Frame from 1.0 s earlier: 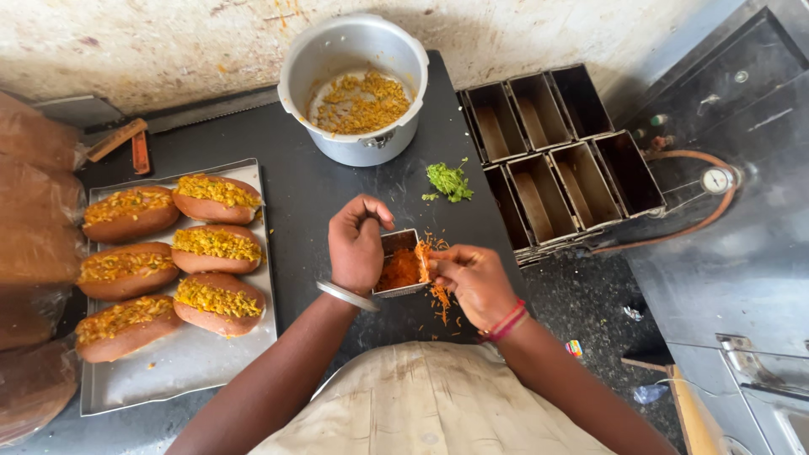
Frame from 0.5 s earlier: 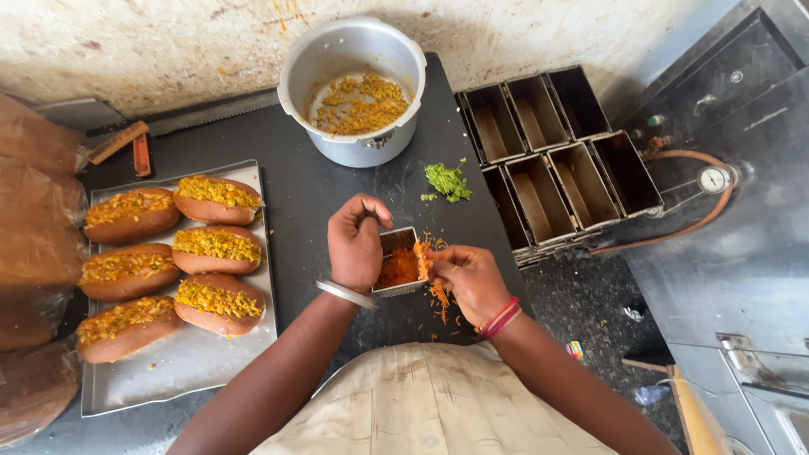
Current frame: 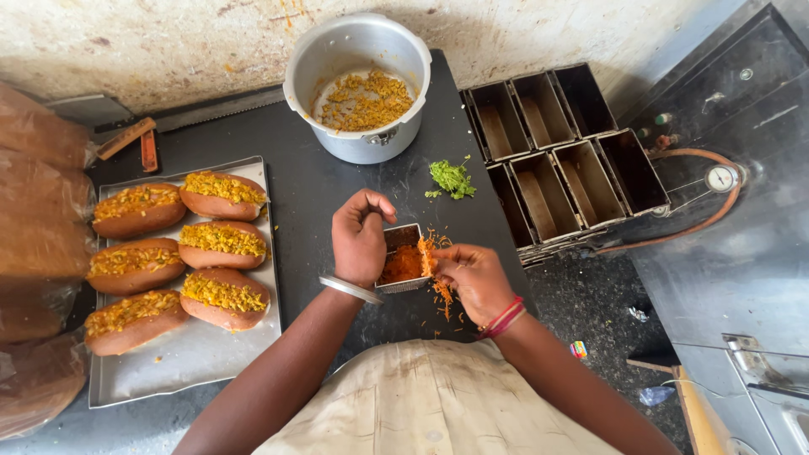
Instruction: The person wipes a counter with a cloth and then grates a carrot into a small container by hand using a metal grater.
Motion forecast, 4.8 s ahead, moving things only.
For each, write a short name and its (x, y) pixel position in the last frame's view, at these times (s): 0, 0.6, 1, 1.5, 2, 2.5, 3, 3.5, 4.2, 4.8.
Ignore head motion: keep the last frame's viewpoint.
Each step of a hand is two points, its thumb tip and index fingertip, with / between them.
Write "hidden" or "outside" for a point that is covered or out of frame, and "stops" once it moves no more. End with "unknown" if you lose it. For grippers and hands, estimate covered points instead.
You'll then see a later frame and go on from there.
small carrot piece: (432, 259) (435, 259) (445, 247) (434, 252) (432, 253) (445, 243) (438, 249) stops
right hand: (437, 265)/(431, 257) (443, 263)/(437, 250) (449, 253)/(446, 238) (443, 258)/(438, 246) (438, 258)/(428, 245) (443, 252)/(444, 237) (446, 251)/(439, 243) (438, 254)/(431, 246) stops

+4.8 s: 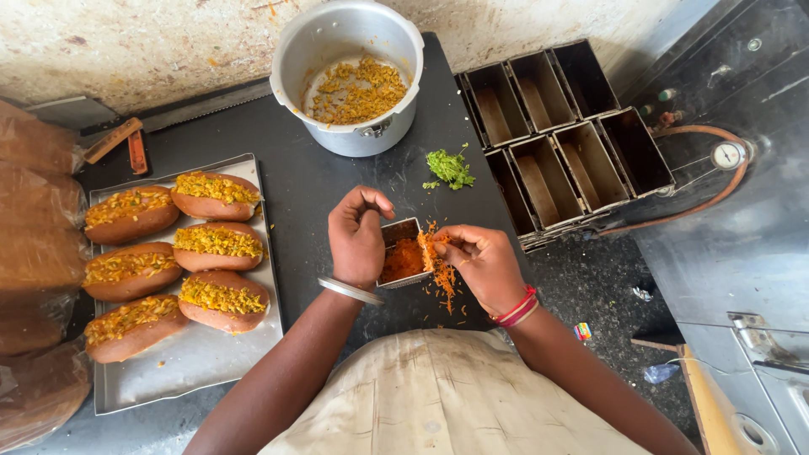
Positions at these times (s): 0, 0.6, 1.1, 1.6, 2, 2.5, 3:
metal box grater: (402, 252) (403, 249) (397, 251) (403, 246) (428, 271) (403, 253) (399, 214)
small carrot piece: (439, 245) (466, 181) hidden hidden hidden hidden hidden
left hand: (371, 218)/(387, 210) (369, 215)/(387, 207) (367, 217)/(385, 209) (381, 203)/(379, 183) (414, 301)/(403, 239) (394, 292)/(372, 222) (401, 255)/(371, 196)
right hand: (439, 249)/(433, 238) (432, 252)/(428, 244) (447, 246)/(448, 240) (470, 243)/(469, 246) (479, 236)/(478, 212) (485, 242)/(486, 216) (483, 243)/(483, 218)

